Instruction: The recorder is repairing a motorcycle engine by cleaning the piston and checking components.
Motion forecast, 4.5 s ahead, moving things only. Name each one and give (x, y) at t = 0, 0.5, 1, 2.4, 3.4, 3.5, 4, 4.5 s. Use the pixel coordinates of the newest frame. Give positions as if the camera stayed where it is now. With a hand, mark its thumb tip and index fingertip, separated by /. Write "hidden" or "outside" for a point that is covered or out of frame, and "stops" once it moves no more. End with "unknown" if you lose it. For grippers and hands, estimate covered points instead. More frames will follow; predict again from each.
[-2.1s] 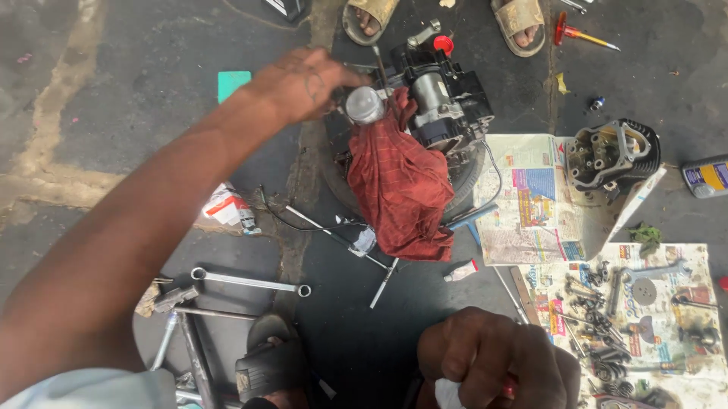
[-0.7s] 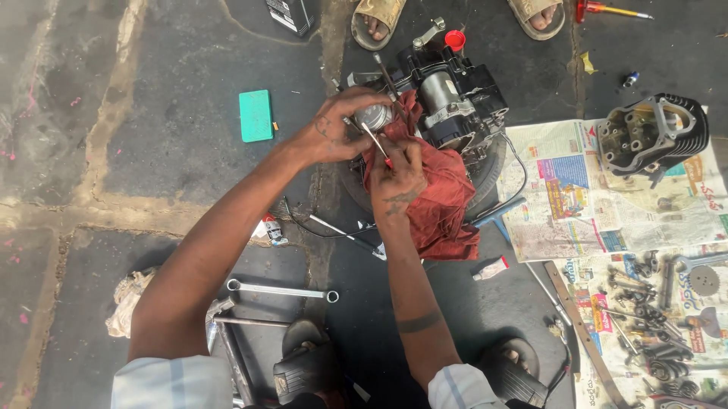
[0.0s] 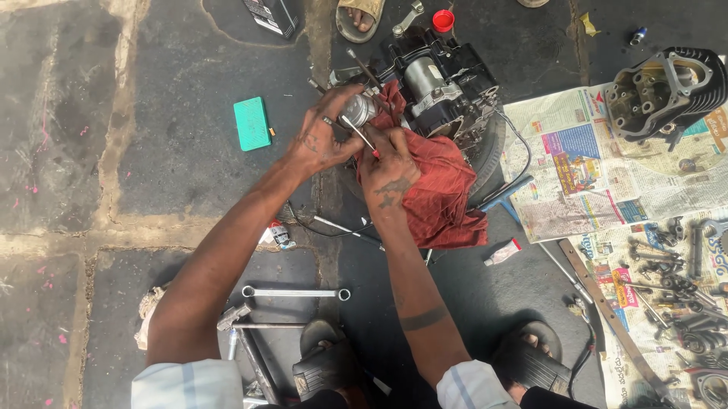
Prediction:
red-handled screwdriver: (369, 145) (376, 143) (377, 150) (379, 160) (380, 156) (380, 157) (378, 156) (390, 161)
silver engine piston: (358, 111) (358, 114) (355, 113) (364, 121) (352, 131) stops
left hand: (360, 134)/(361, 86) (360, 137)/(350, 88) (354, 135)/(343, 106) (356, 136)/(359, 96) (355, 140)/(349, 105) stops
right hand: (372, 146)/(368, 127) (370, 136)/(378, 138) (371, 143)/(374, 134) (379, 164)/(382, 150) (383, 165)/(383, 149) (382, 164)/(382, 152) (380, 165)/(380, 156) (390, 164)/(392, 156)

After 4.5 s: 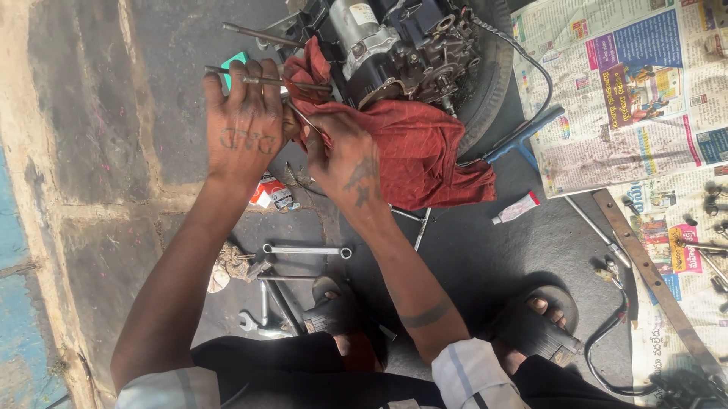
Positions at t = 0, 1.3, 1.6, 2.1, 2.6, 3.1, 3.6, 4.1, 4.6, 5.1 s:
red-handled screwdriver: (312, 127) (315, 135) (327, 130) (333, 131) (329, 128) (327, 132) (321, 128) (323, 128) (310, 125) (310, 136)
silver engine piston: (284, 93) (299, 90) (301, 89) (306, 90) (304, 87) (304, 86) (301, 89) stops
left hand: (283, 101)/(258, 66) (296, 104)/(273, 63) (291, 102)/(277, 74) (303, 101)/(281, 61) (301, 100)/(279, 64) (298, 101)/(279, 59) (298, 104)/(278, 57) (296, 104)/(279, 61) (300, 105)/(274, 60) (297, 103)/(284, 70)
right hand: (312, 130)/(312, 121) (296, 138)/(301, 97) (316, 134)/(303, 100) (312, 139)/(306, 103) (313, 139)/(304, 100) (331, 136)/(323, 126) (323, 134)/(315, 130) (325, 137)/(321, 119) (318, 137)/(308, 126) (305, 145)/(308, 139)

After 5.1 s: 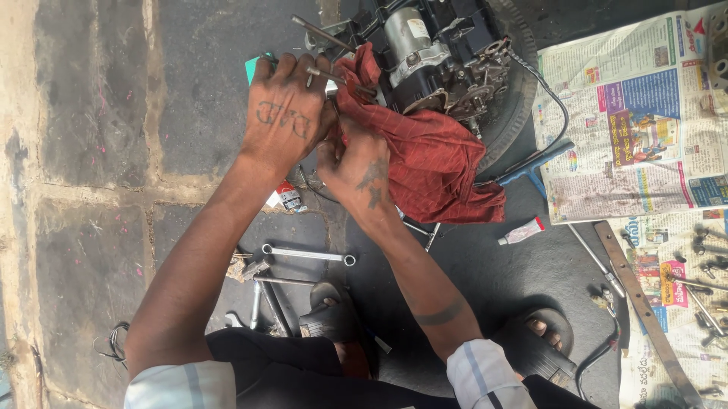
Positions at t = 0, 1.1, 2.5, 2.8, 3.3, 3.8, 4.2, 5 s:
red-handled screwdriver: (338, 134) (356, 133) (341, 119) (353, 126) (370, 135) (372, 123) (372, 116) (370, 116)
silver engine piston: (330, 89) (341, 86) hidden hidden (361, 61) (358, 63) (355, 61) (351, 66)
left hand: (328, 101)/(320, 67) (340, 120)/(336, 78) (371, 81)/(377, 51) (365, 74)/(370, 42) (366, 87)/(361, 32) (359, 87)/(349, 46) (359, 84)/(338, 50) (351, 83)/(341, 54)
right hand: (331, 142)/(335, 137) (344, 137)/(356, 118) (322, 133)/(345, 153) (310, 123)/(327, 133) (363, 134)/(360, 106) (368, 122)/(369, 102) (372, 119)/(373, 100) (374, 122)/(371, 103)

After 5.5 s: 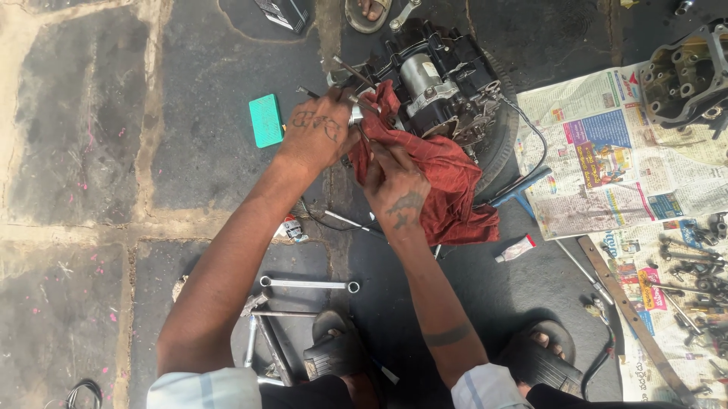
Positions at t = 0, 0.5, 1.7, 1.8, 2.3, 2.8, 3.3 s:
left hand: (352, 130)/(348, 99) (350, 136)/(346, 102) (356, 140)/(350, 101) (355, 143)/(352, 99) (357, 135)/(359, 89) (358, 131)/(357, 88) (368, 129)/(353, 72)

